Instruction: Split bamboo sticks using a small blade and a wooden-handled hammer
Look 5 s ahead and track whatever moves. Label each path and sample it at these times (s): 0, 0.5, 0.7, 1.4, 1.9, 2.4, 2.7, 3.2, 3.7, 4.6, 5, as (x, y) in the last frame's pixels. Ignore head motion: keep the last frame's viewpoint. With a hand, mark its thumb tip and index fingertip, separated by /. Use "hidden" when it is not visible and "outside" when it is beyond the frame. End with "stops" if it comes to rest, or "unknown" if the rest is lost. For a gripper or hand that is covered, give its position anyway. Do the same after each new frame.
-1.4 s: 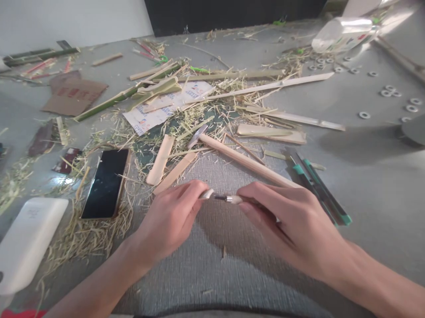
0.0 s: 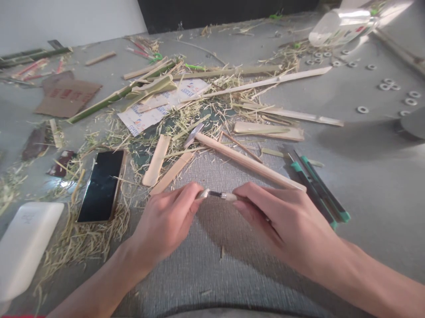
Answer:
small chisel blade with wooden handle: (246, 201) (235, 201) (233, 200) (231, 203) (231, 208) (229, 211) (229, 211) (229, 211) (228, 210) (227, 211) (226, 206)
short flat bamboo piece: (203, 194) (204, 196) (205, 196) (205, 203) (207, 209) (207, 213) (208, 214) (208, 215) (206, 209) (205, 210) (205, 203)
left hand: (201, 198)/(201, 201) (201, 197)/(198, 207) (198, 196)/(196, 209) (188, 202)/(195, 214) (188, 204)/(192, 219) (191, 207)/(191, 220) (193, 207)/(190, 220) (192, 208)/(190, 220) (190, 204)/(191, 217) (189, 205)/(190, 214) (186, 204)/(192, 208)
right hand: (240, 202)/(239, 209) (234, 204)/(245, 215) (232, 203)/(242, 214) (232, 206)/(245, 214) (232, 211)/(243, 215) (233, 213)/(246, 217) (234, 213)/(245, 217) (232, 213)/(245, 217) (235, 217)/(243, 223) (229, 215)/(241, 218) (227, 209)/(241, 213)

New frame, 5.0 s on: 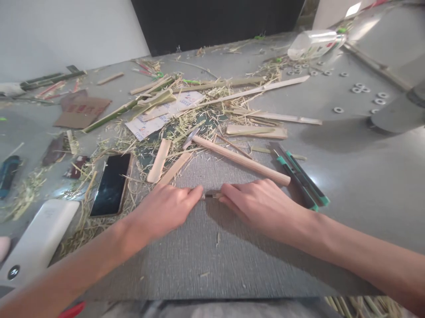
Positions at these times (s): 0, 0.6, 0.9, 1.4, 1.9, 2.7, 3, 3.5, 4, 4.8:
wooden-handled hammer: (236, 158) (233, 157) (254, 151) (292, 212) (303, 214) (306, 216) (309, 215) (289, 217) (307, 215) (306, 209)
small chisel blade with wooden handle: (221, 196) (207, 186) (201, 183) (201, 183) (201, 183) (212, 182) (210, 175) (202, 174) (209, 176) (194, 171)
short flat bamboo piece: (203, 196) (171, 194) (167, 197) (173, 197) (171, 197) (176, 196) (176, 193) (172, 192) (174, 194) (160, 188)
left hand: (186, 197)/(191, 200) (173, 194)/(170, 198) (169, 196)/(171, 201) (171, 197)/(172, 203) (172, 198)/(172, 204) (172, 200)/(174, 204) (170, 199)/(170, 207) (168, 195)/(168, 198) (169, 200)/(171, 206) (158, 196)/(162, 193)
right hand: (222, 198)/(235, 202) (242, 164)/(249, 160) (263, 160)/(269, 179) (306, 232)/(289, 236) (307, 236)/(287, 232) (314, 241)/(292, 225) (316, 243)/(293, 224) (305, 243)/(282, 226) (317, 236)/(289, 222) (318, 243)/(291, 225)

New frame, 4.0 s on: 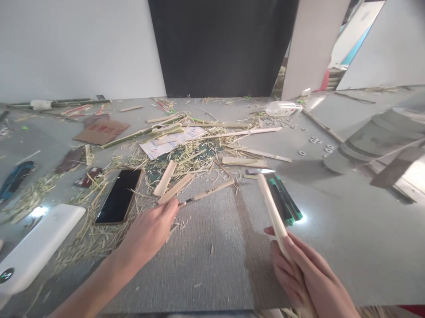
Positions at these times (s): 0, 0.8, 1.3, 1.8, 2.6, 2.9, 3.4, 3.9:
wooden-handled hammer: (278, 225) (276, 220) (284, 217) (293, 215) (272, 185) (260, 183) (246, 192) (245, 194)
small chisel blade with wooden handle: (207, 193) (196, 187) (198, 188) (199, 189) (226, 222) (220, 216) (212, 220) (210, 214)
short flat bamboo piece: (177, 206) (167, 200) (169, 197) (165, 197) (193, 228) (189, 218) hidden hidden
left hand: (174, 210)/(173, 216) (165, 205)/(167, 205) (163, 203)/(164, 205) (165, 203)/(165, 206) (177, 229)/(179, 242) (179, 222)/(180, 231) (198, 228)/(197, 215) (194, 222)/(188, 226)

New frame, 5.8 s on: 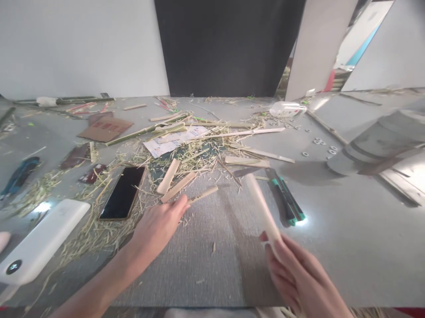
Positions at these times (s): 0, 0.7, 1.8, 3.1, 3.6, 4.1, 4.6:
wooden-handled hammer: (269, 225) (257, 237) (256, 234) (262, 166) (266, 166) stops
small chisel blade with wooden handle: (197, 197) (197, 199) (193, 198) (224, 203) (227, 199) stops
left hand: (186, 207)/(181, 211) (185, 207)/(179, 212) (183, 207)/(178, 212) (201, 219)/(197, 222) (202, 211)/(199, 223) (207, 216)/(191, 233) (208, 218)/(199, 234)
right hand: (275, 240)/(260, 241) (273, 249)/(260, 247) (266, 250)/(254, 254) (242, 191)/(247, 196) (246, 188)/(251, 193) (247, 186)/(253, 193) (249, 185)/(254, 192)

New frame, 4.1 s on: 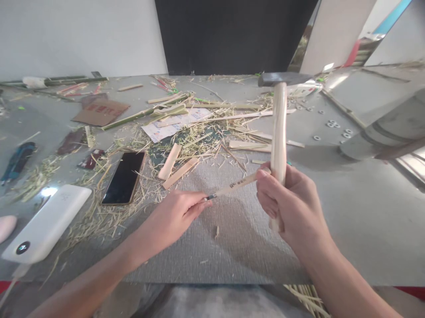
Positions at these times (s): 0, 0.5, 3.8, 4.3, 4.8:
wooden-handled hammer: (279, 148) (282, 144) hidden hidden (359, 61)
small chisel blade with wooden handle: (234, 185) (235, 186) (214, 134) (196, 134) (207, 120)
short flat bamboo piece: (203, 200) (204, 200) (205, 184) (199, 182) (232, 168)
left hand: (211, 202)/(194, 218) (212, 204)/(203, 219) (223, 133)/(219, 152) (203, 136)/(203, 154) (214, 122)/(216, 143)

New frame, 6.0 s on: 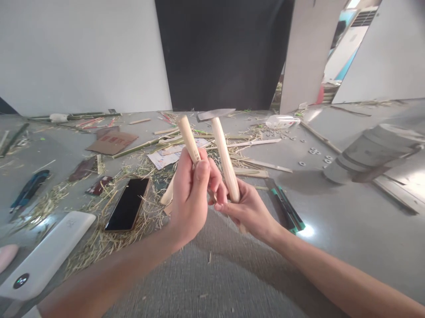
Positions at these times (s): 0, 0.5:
wooden-handled hammer: (226, 164) (221, 172)
small chisel blade with wooden handle: (195, 155) (211, 167)
left hand: (208, 159)/(212, 170) (216, 171)/(217, 181)

